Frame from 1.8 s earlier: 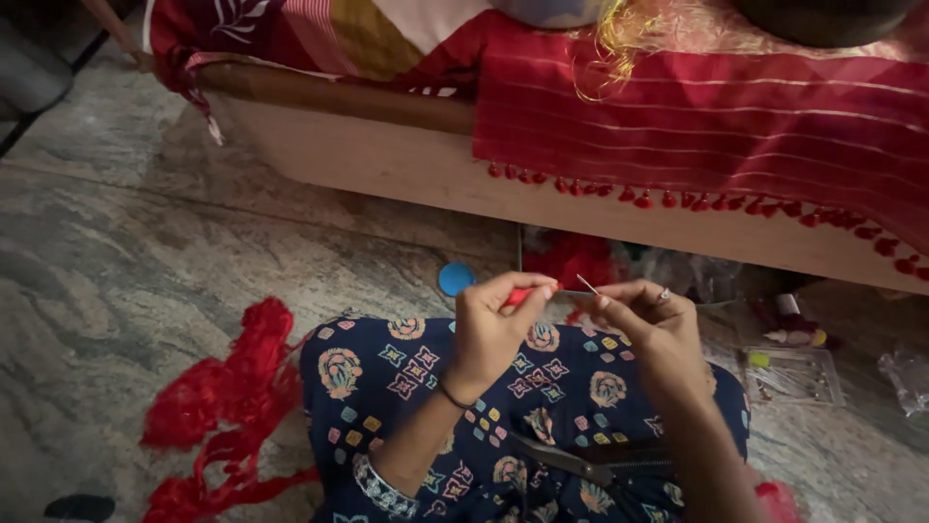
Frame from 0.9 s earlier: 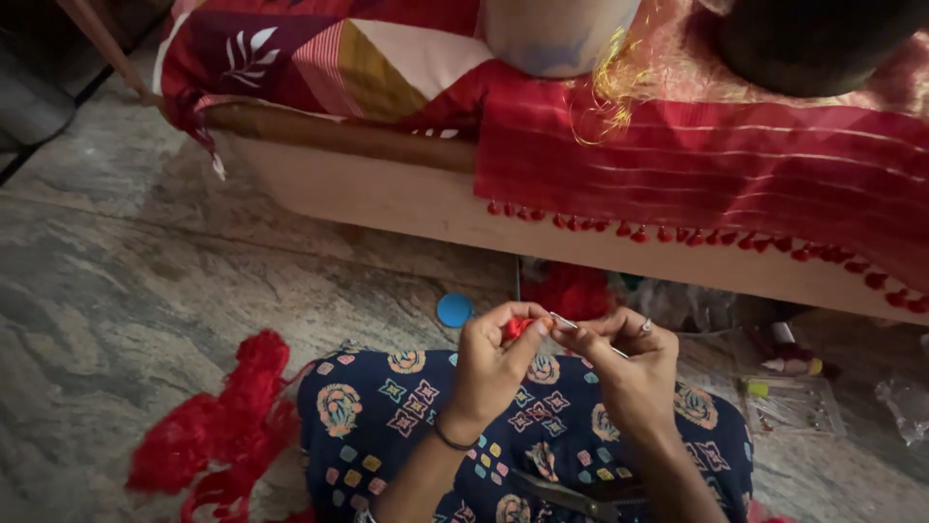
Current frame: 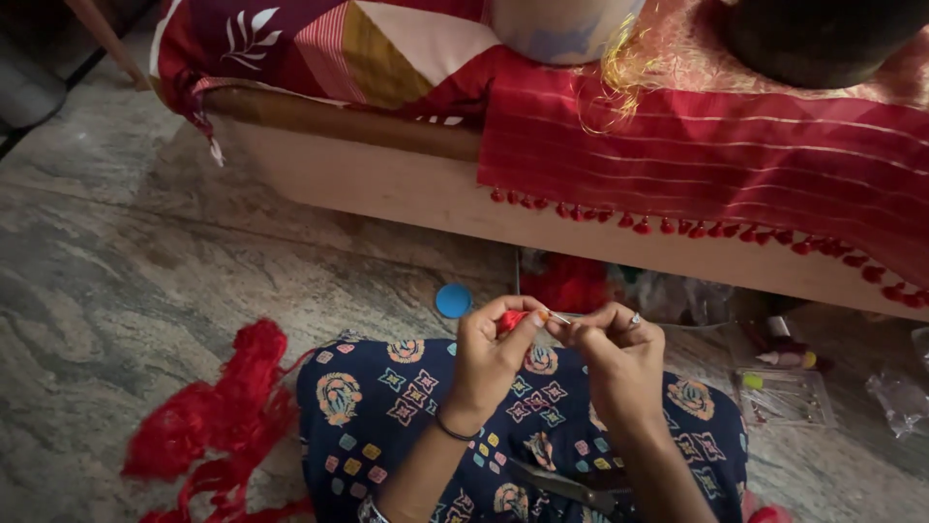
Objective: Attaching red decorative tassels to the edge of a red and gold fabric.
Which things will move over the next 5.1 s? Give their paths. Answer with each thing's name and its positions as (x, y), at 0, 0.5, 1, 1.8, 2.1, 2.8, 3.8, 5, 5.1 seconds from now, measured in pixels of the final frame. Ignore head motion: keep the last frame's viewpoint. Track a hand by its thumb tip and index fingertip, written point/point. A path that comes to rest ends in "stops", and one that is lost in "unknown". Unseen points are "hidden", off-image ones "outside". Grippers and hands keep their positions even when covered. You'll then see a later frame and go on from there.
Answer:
red thread tassel: (514, 321) (502, 316) (508, 316) (505, 323) (513, 359) (513, 335) (539, 351) (535, 327) (537, 326)
silver needle: (562, 320) (545, 317) (542, 316) (533, 333) (529, 340) (541, 371) (553, 349) hidden hidden
left hand: (538, 313)/(546, 311) (522, 309)/(529, 309) (522, 306)/(530, 307) (515, 308)/(519, 312) (507, 305)/(504, 316) (534, 325)/(536, 320) (540, 313)/(544, 320) (564, 342)/(534, 327) (565, 340)/(533, 327)
right hand: (580, 325)/(579, 331) (559, 324)/(554, 331) (552, 327)/(552, 332) (532, 318)/(528, 300) (537, 316)/(531, 307) (541, 322)/(535, 333) (556, 325)/(546, 310) (559, 316)/(550, 319) (560, 317)/(549, 318)

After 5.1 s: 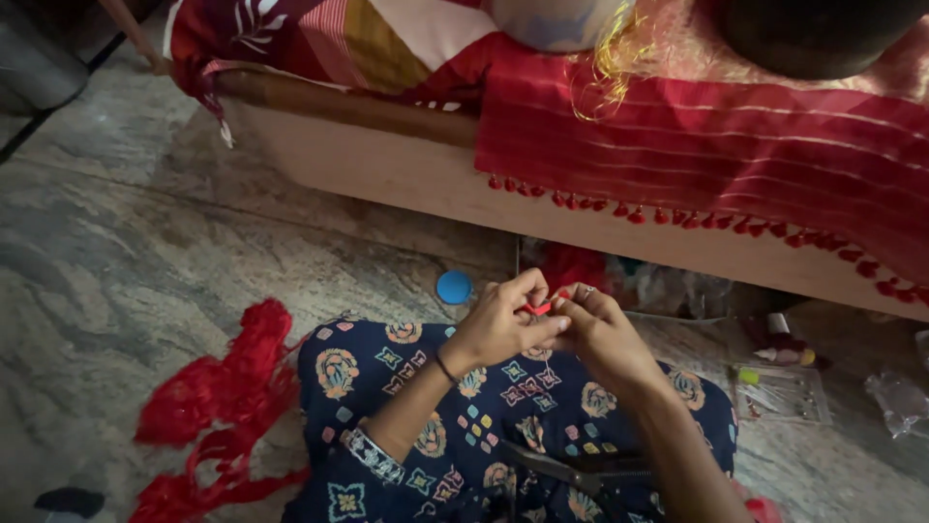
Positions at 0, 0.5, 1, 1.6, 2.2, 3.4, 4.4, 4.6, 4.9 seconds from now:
red thread tassel: (539, 308) (531, 309) (529, 302) (540, 298) (530, 306) (601, 312) (618, 339) (619, 344) (624, 346)
silver needle: hidden hidden hidden (547, 312) (541, 316) hidden (642, 306) (642, 311) hidden
left hand: (566, 322)/(534, 308) (559, 313)/(522, 313) (536, 290)/(526, 279) (537, 303)/(531, 295) (516, 307)/(525, 311) (609, 292)/(612, 281) (621, 318)/(617, 315) (612, 319)/(612, 317) (615, 326)/(622, 300)
right hand: (562, 299)/(551, 300) (555, 303)/(550, 304) (540, 321)/(531, 320) (556, 320)/(555, 322) (540, 323)/(547, 323) (634, 281)/(634, 280) (651, 279)/(651, 286) (649, 282)/(650, 290) (636, 297)/(632, 295)

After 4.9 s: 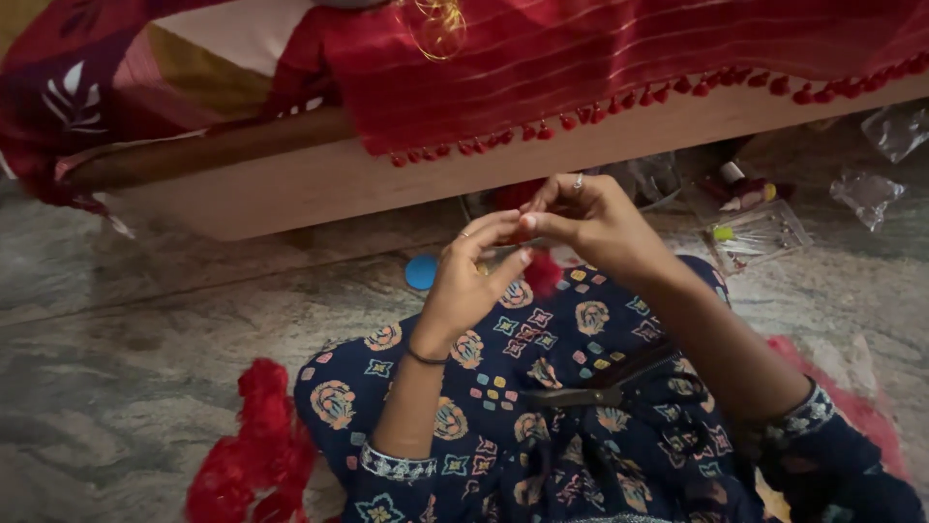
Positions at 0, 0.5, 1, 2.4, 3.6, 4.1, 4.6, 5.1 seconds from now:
red thread tassel: (541, 269) (546, 287) (715, 242) (699, 302) (505, 240) (551, 283) (533, 273) (415, 235)
silver needle: hidden hidden hidden hidden (510, 224) (475, 217) (439, 209) (403, 201)
red and gold striped fabric: (573, 41) (573, 41) (573, 41) (573, 41) (573, 41) (573, 41) (564, 6) (520, 22)
dark grey comb: (639, 363) (652, 359) hidden (743, 297) (677, 330) stops
left hand: (528, 254)/(526, 227) (552, 261)/(555, 252) (728, 215)/(736, 207) (672, 317)/(675, 319) (443, 186)/(446, 184) (410, 169)/(409, 158) (405, 196)/(407, 196) (404, 210)/(408, 212)
right hand: (530, 220)/(528, 219) (598, 398)/(593, 384) (662, 450)/(636, 400) (752, 319)/(749, 322) (530, 217)/(527, 215) (567, 267)/(564, 266) (531, 252)/(523, 241) (425, 209)/(419, 200)

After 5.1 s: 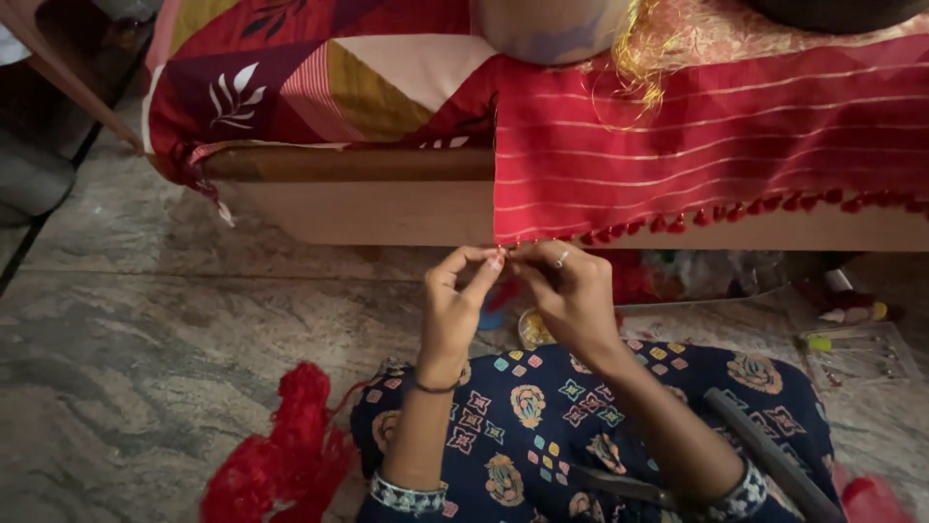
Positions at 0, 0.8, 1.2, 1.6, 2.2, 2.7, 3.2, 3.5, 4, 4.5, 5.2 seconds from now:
red thread tassel: (505, 288) (512, 285) (514, 285) (516, 284) (513, 286) (511, 291) (508, 297) (505, 278) (499, 277) (491, 280) (488, 281)
left hand: (498, 260)/(501, 262) (495, 270)/(494, 267) (496, 270)/(495, 266) (496, 266)/(495, 265) (496, 267)/(493, 264) (503, 269)/(505, 238) (499, 259)/(512, 249) (492, 238)/(510, 239) (491, 242)/(513, 243) (486, 246)/(514, 223) (481, 235)/(508, 244)
right hand: (520, 264)/(516, 254) (519, 261)/(515, 254) (519, 261)/(515, 254) (519, 262)/(516, 255) (517, 264)/(515, 256) (516, 262)/(519, 251) (513, 252)/(514, 239) (510, 226)/(503, 219) (511, 228)/(503, 222) (503, 208)/(508, 211) (500, 195)/(501, 189)

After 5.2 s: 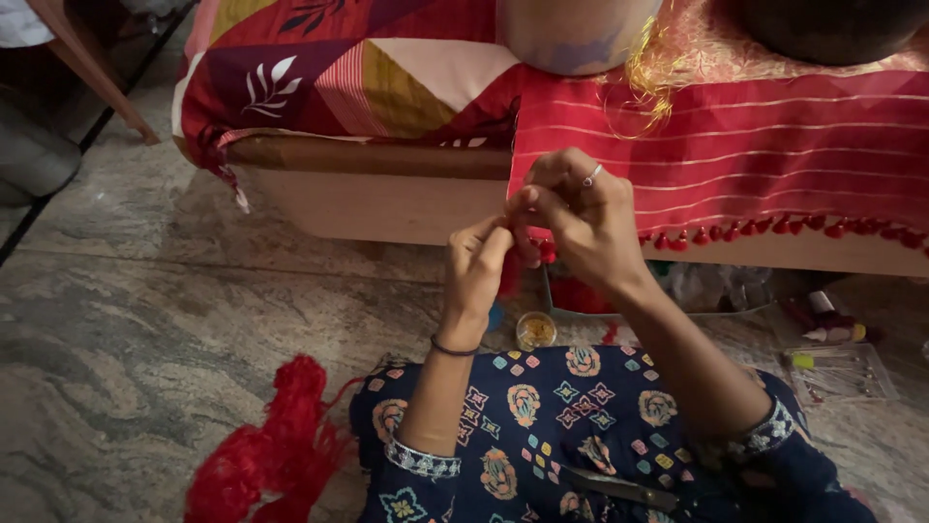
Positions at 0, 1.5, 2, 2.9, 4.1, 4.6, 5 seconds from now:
red thread tassel: (511, 272) (506, 281) (509, 263) (535, 278) (524, 267) (551, 257) (533, 265)
left hand: (504, 229)/(530, 240) (504, 258)/(494, 254) (505, 265)/(494, 266) (526, 252)/(551, 256) (516, 261)/(534, 264) (518, 273)/(523, 251) (531, 249)/(547, 247)
right hand: (532, 190)/(534, 185) (510, 372)/(503, 361) (526, 244)/(516, 251) (543, 277)/(526, 285) (552, 341)/(536, 323) (546, 265)/(532, 272) (534, 272)/(518, 271)

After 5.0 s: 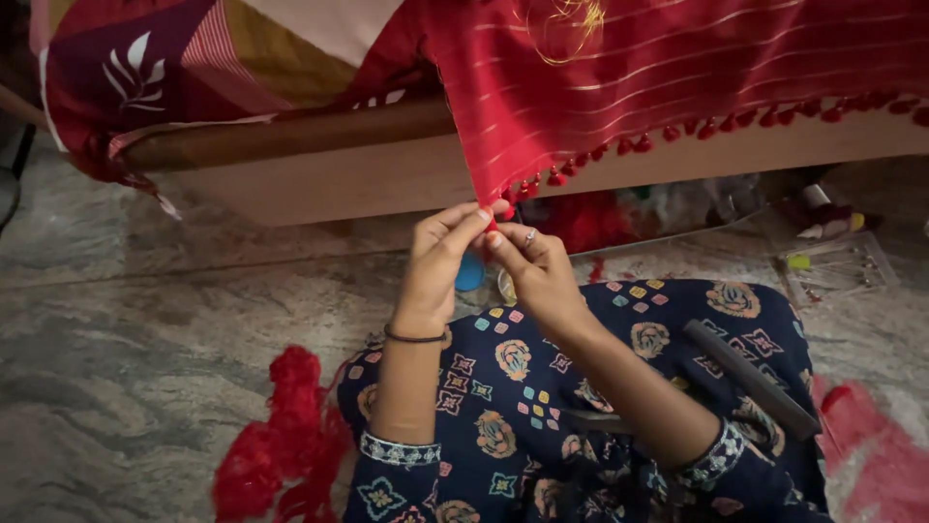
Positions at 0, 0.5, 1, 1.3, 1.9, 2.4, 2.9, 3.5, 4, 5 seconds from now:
red thread tassel: (489, 230) (480, 231) (469, 238) (468, 242) (468, 232) (472, 241) (472, 234) (477, 226) (472, 231) (474, 219)
red and gold striped fabric: (653, 61) (673, 54) (664, 65) (653, 71) (697, 48) (674, 61) (663, 57) stops
dark-handled scissors: hidden hidden (620, 420) (622, 429) (576, 376) (471, 254) (466, 255) (524, 262) (506, 262) (571, 423)
left hand: (482, 213)/(501, 207) (468, 209)/(492, 210) (461, 206)/(483, 205) (460, 207)/(483, 210) (458, 205)/(481, 207) (464, 207)/(489, 205) (462, 204)/(486, 204) (472, 210)/(491, 206) (468, 211)/(486, 209) (478, 232)/(491, 231)
right hand: (491, 238)/(476, 239) (619, 386)/(616, 375) (627, 446)/(610, 409) (645, 448)/(644, 434) (704, 347)/(712, 337) (549, 238)/(521, 206) (527, 255)/(485, 234) (544, 232)/(535, 224) (528, 238)/(511, 234) (489, 212)/(474, 211)

